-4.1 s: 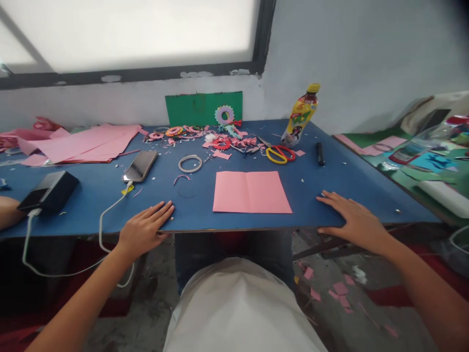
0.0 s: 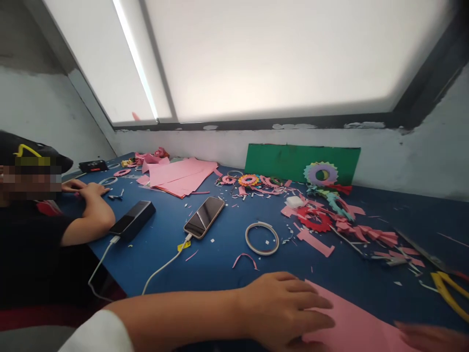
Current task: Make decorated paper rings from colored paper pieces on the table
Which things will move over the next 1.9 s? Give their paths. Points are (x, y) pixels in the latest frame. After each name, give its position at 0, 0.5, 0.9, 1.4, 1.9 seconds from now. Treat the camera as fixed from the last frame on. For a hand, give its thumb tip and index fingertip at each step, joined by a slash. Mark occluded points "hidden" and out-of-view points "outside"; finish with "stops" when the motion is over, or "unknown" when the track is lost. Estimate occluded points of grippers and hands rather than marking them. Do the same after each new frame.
creased pink paper sheet: (352, 328) (351, 329) (350, 330) outside (335, 350)

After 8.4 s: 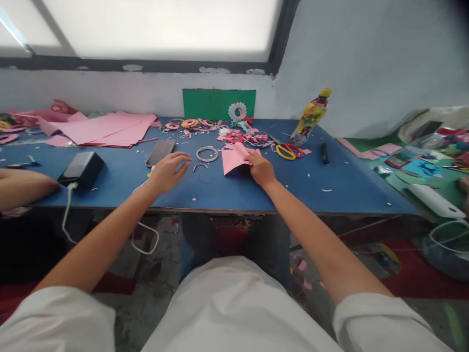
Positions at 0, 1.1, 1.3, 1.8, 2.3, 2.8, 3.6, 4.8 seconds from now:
creased pink paper sheet: (237, 157) (242, 155) (243, 161) (255, 158) (247, 158) (240, 162) stops
left hand: (186, 165)/(189, 163) (160, 171)/(165, 163) (200, 169)/(208, 155) (254, 174)/(255, 177) (251, 178)/(248, 182) (237, 185)/(234, 187) (232, 191)/(233, 193) (235, 192)/(238, 193)
right hand: (250, 164)/(242, 160) (244, 171)/(240, 166) (249, 178)/(244, 176) (255, 174)/(255, 175) (253, 177)/(253, 177) (254, 182)/(255, 180) (252, 174)/(253, 177) (253, 179)/(252, 180)

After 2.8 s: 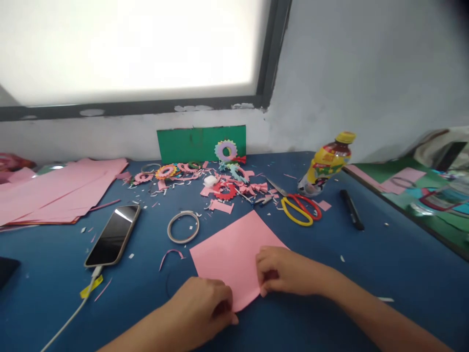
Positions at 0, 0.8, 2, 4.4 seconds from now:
creased pink paper sheet: (236, 256) (236, 255) (238, 258) (246, 261)
left hand: (233, 317)/(230, 317) (227, 311)/(230, 315) (233, 324)/(238, 324) unknown
right hand: (263, 297)/(264, 293) (258, 283)/(260, 285) (260, 292)/(259, 293) (260, 308)/(255, 287)

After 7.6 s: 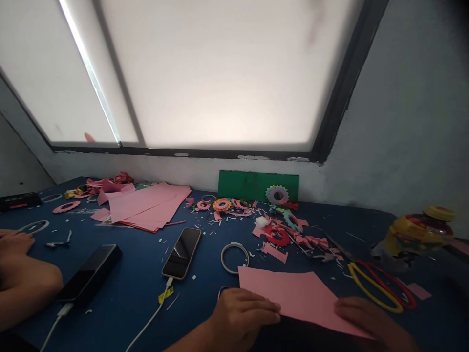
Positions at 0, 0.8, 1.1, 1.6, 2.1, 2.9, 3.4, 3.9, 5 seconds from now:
creased pink paper sheet: (299, 298) outside outside outside outside outside outside (281, 350) (274, 343)
left hand: (267, 317)/(287, 324) (256, 309)/(268, 313) (269, 336)/(276, 332) (267, 318)/(274, 324) (204, 234)/(204, 235) (151, 232)/(146, 226) unknown
right hand: (347, 326)/(338, 313) (337, 335)/(325, 321) (328, 341)/(320, 341) (324, 329)/(321, 331) (331, 320)/(330, 322) (326, 321)/(326, 325) (329, 324)/(327, 326) (324, 316)/(326, 316) unknown

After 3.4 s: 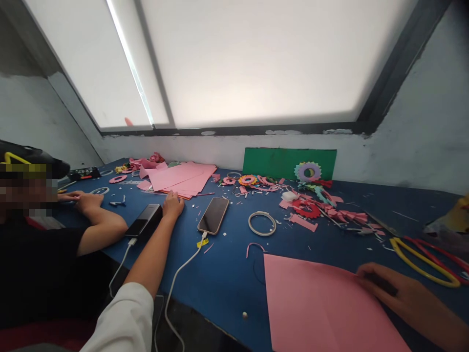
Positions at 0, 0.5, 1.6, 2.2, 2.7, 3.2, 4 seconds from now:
creased pink paper sheet: (322, 311) (307, 291) (300, 284) (309, 281) (331, 271) (324, 271) (322, 275)
right hand: (360, 278)/(356, 281) (356, 267)/(357, 270) unknown

